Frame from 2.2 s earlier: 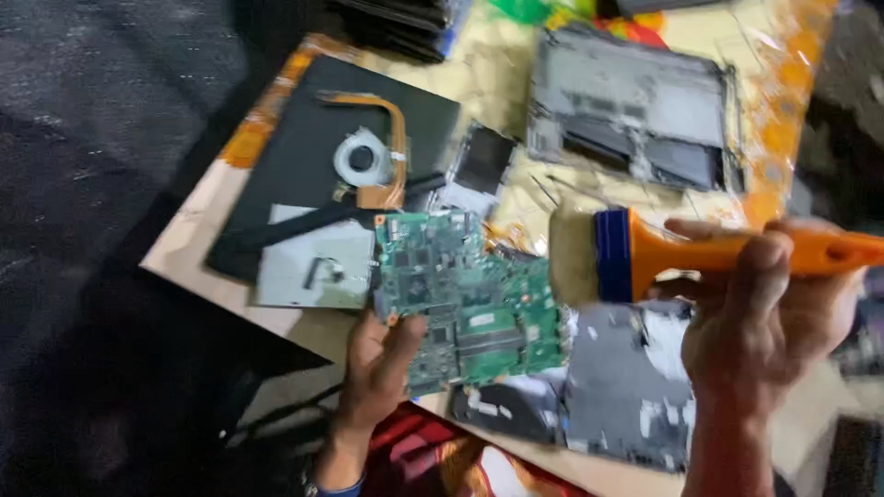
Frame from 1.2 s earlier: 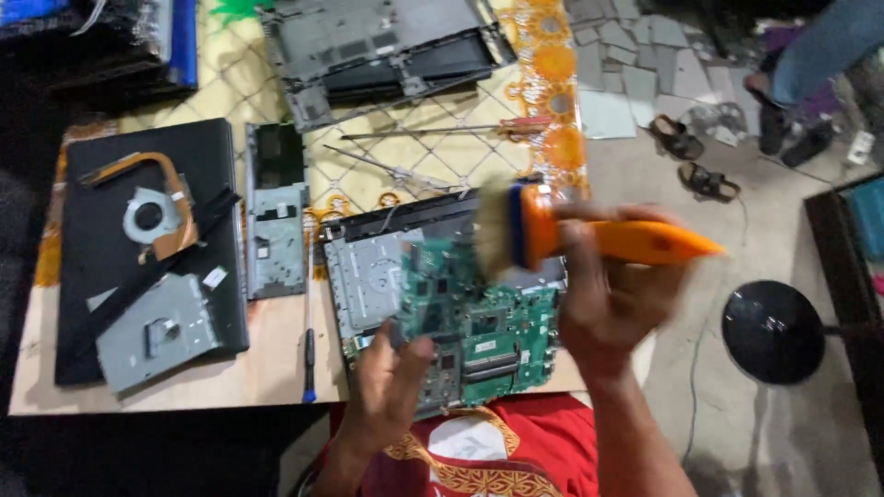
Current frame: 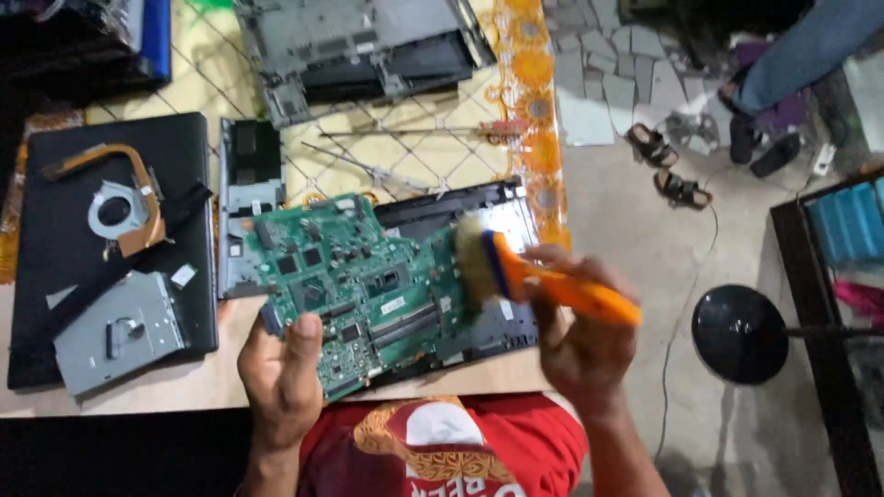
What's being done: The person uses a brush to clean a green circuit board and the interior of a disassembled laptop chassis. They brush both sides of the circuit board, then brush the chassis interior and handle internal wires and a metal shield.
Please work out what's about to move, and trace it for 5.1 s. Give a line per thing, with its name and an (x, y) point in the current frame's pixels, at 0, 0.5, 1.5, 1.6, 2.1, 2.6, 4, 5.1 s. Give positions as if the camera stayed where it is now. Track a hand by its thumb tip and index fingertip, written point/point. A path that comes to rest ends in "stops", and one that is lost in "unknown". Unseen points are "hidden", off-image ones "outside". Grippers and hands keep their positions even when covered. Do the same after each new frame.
green circuit board: (362, 287) (353, 255) (408, 259) (412, 263) (396, 275) (347, 293) (446, 229) (361, 299)
orange-handled paintbrush: (541, 280) (503, 349) (477, 402) (510, 358) (458, 307) (537, 296) (509, 311) (575, 370)
left hand: (311, 318)/(304, 347) (305, 280)/(307, 313) (365, 289)/(375, 321) (363, 293)/(367, 327) (331, 333)/(358, 357) (293, 329)/(295, 371) (429, 350)/(443, 258) (285, 363)/(297, 378)
right hand: (547, 294)/(567, 283) (519, 363)/(520, 336) (454, 391)/(443, 372) (507, 381)/(495, 376) (475, 312)/(489, 286) (522, 287)/(576, 280) (495, 317)/(491, 278) (632, 337)/(601, 288)

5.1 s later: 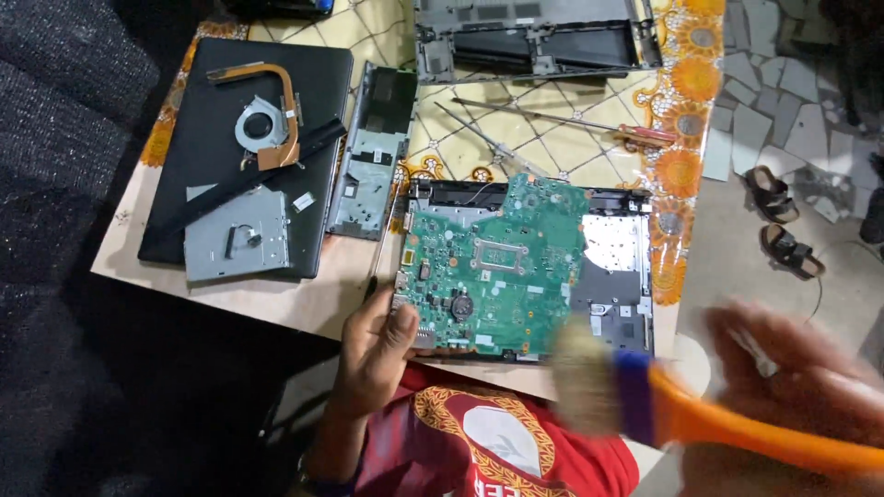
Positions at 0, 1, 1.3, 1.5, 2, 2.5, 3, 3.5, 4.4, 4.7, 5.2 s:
green circuit board: (490, 276) (528, 324) (538, 314) (532, 302) (546, 316) (553, 328) (555, 340) (511, 320) (548, 296) (566, 307) (576, 302)
orange-handled paintbrush: (718, 421) (688, 343) (498, 417) (642, 409) (726, 441) (713, 462) (756, 459) (753, 381) (621, 393) (633, 394) (618, 385)
left hand: (408, 315)/(409, 332) (448, 350)/(449, 355) (449, 357)/(469, 337) (436, 354)/(456, 312) (443, 373)/(462, 314) (456, 376)/(476, 327) (459, 366)/(468, 322) (430, 340)/(434, 337) (450, 333)/(464, 341) (472, 337)/(485, 355) (470, 338)/(486, 346)
right hand: (823, 411)/(770, 344) (656, 339)/(686, 328) (505, 430)/(496, 402) (597, 419)/(593, 398) (705, 415)/(735, 428) (698, 454)/(767, 473) (713, 437)/(778, 440) (755, 396)/(749, 365) (674, 429)/(618, 389) (600, 366)/(602, 377) (604, 363)/(634, 349)

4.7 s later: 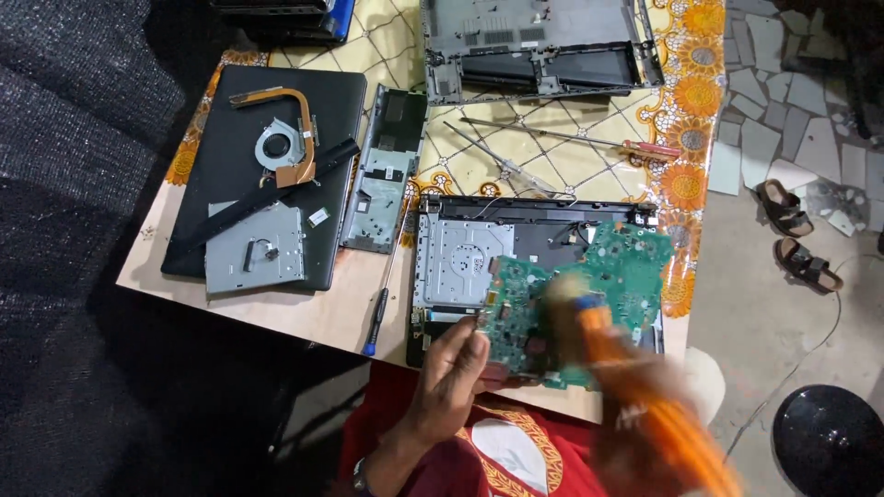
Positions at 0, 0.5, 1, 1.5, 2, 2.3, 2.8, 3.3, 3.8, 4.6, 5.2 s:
green circuit board: (569, 311) (577, 305) (540, 320) (517, 245) (525, 178) (487, 192) (434, 238) (471, 306) (465, 315) (476, 102) (483, 40)
orange-handled paintbrush: (635, 393) (620, 385) (814, 300) (718, 343) (619, 310) (685, 310) (686, 255) (733, 314) (612, 334) (731, 327) (681, 393)
left hand: (477, 340)/(490, 359) (475, 341)/(491, 350) (447, 341)/(463, 348) (421, 298)/(430, 310) (416, 259)/(421, 284) (395, 268)/(401, 295) (334, 289)/(349, 315) (369, 310)/(383, 331) (385, 320)/(420, 311) (412, 137)/(426, 146) (441, 59)/(437, 76)
right hand: (602, 367)/(604, 378) (606, 364)/(635, 349) (788, 282)/(827, 285) (681, 318)/(722, 315) (608, 301)/(640, 288) (624, 289)/(664, 290) (641, 243)/(664, 240) (700, 292)/(748, 298) (598, 320)/(596, 302) (711, 316)/(730, 312) (677, 386)/(693, 379)

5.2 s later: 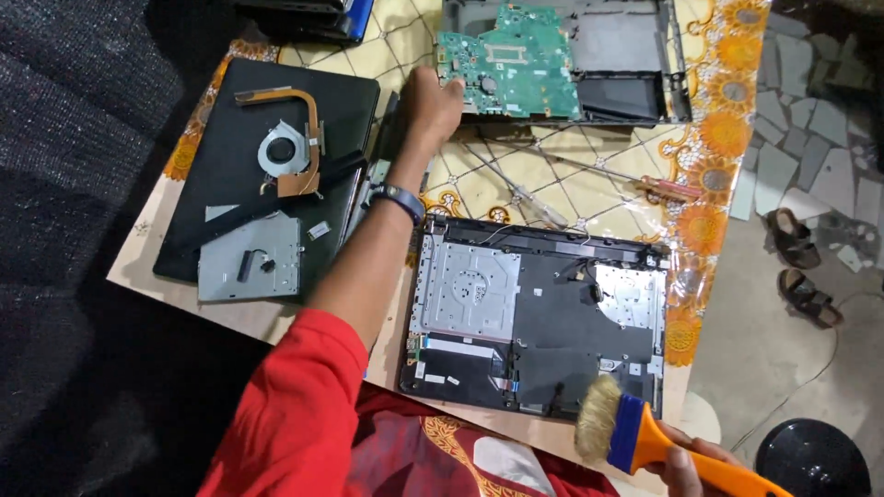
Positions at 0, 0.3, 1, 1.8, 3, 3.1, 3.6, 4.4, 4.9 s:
orange-handled paintbrush: (677, 453) (675, 439) (649, 422) (596, 419) (513, 379) (501, 379) (502, 373) (489, 374) (520, 370)
left hand: (460, 78)/(454, 96) (460, 100)/(443, 98) (422, 234)/(438, 217) (423, 367)/(412, 327) (419, 392)/(399, 350) (417, 388)/(397, 354) (418, 361)/(401, 349) (416, 364)/(406, 361) (418, 363)/(408, 352)
right hand: (673, 446)/(690, 439) (678, 431)/(688, 422) (665, 416)/(667, 411) (597, 416)/(607, 403) (497, 383)/(510, 363) (481, 379)/(495, 365) (488, 375)/(500, 356) (480, 386)/(491, 362) (508, 372)/(520, 356)

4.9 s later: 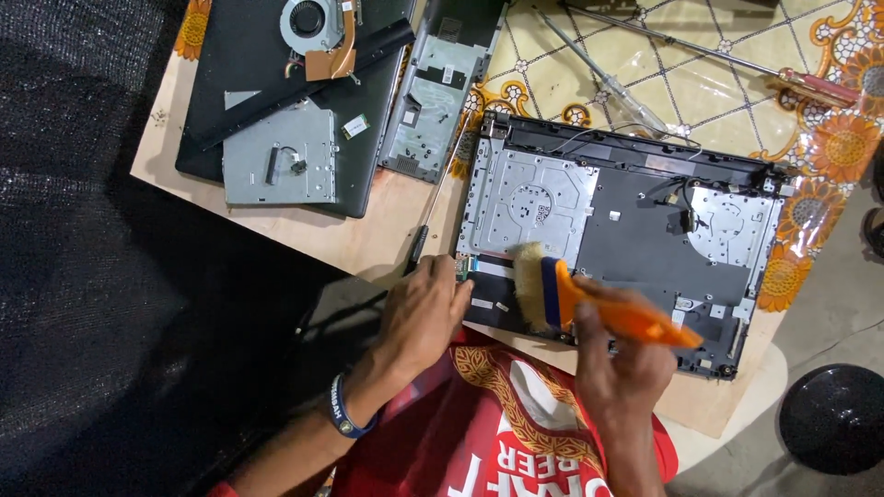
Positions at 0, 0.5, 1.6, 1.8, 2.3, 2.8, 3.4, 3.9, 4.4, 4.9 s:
orange-handled paintbrush: (601, 306) (621, 287) (648, 297) (650, 299) (646, 242) (729, 233) outside (869, 462) (861, 457) (852, 459)
left hand: (468, 285)/(458, 273) (459, 284)/(446, 271) (455, 287)/(458, 255) (454, 279)/(460, 255) (456, 281)/(468, 257) (460, 280)/(463, 256) (546, 303)/(580, 277) (591, 285)/(605, 285) (602, 275)/(606, 279) (604, 278)/(610, 284)
right hand: (585, 308)/(601, 290) (619, 285)/(625, 273) (637, 295)/(657, 282) (640, 297)/(656, 281) (619, 246)/(630, 230) (713, 231)/(726, 214) outside outside/(883, 464) outside/(883, 458) (873, 464)/(868, 458)

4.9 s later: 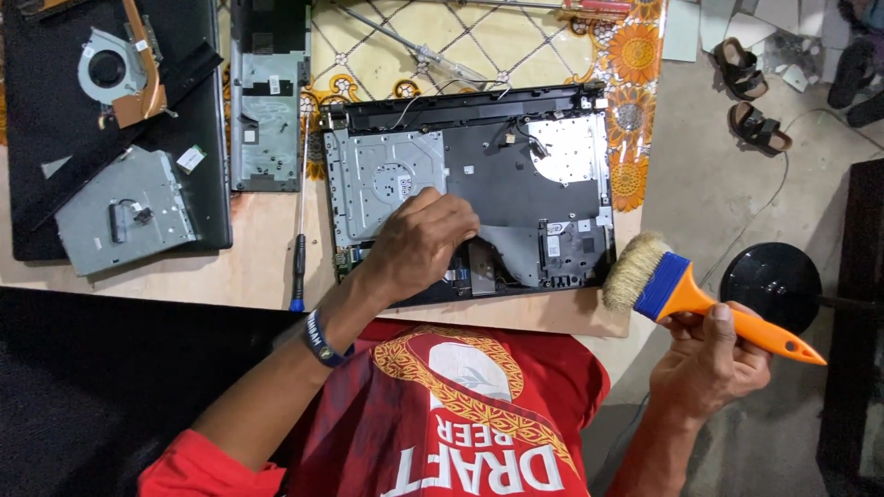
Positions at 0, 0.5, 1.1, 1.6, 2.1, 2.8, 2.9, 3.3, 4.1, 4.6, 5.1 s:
orange-handled paintbrush: (711, 311) (711, 310) (700, 309) (695, 305) (692, 298) (693, 298) (698, 297) (706, 300) (713, 309) (715, 318) (714, 319)
left hand: (467, 227)/(471, 230) (463, 219)/(469, 219) (476, 214)/(471, 226) (474, 218)/(474, 233) (453, 262)/(475, 242) (459, 282)/(471, 266) (464, 280)/(467, 273) (469, 272)/(506, 266) (502, 260)/(512, 268) (507, 261)/(539, 266) (506, 263)/(539, 254)
right hand: (724, 308)/(724, 305) (723, 309)/(723, 306) (712, 307)/(716, 304) (707, 305)/(711, 301) (705, 296)/(708, 292) (707, 299)/(709, 295) (711, 300)/(713, 295) (722, 300)/(723, 297) (728, 314)/(728, 312) (731, 322)/(732, 318) (727, 325)/(729, 318)

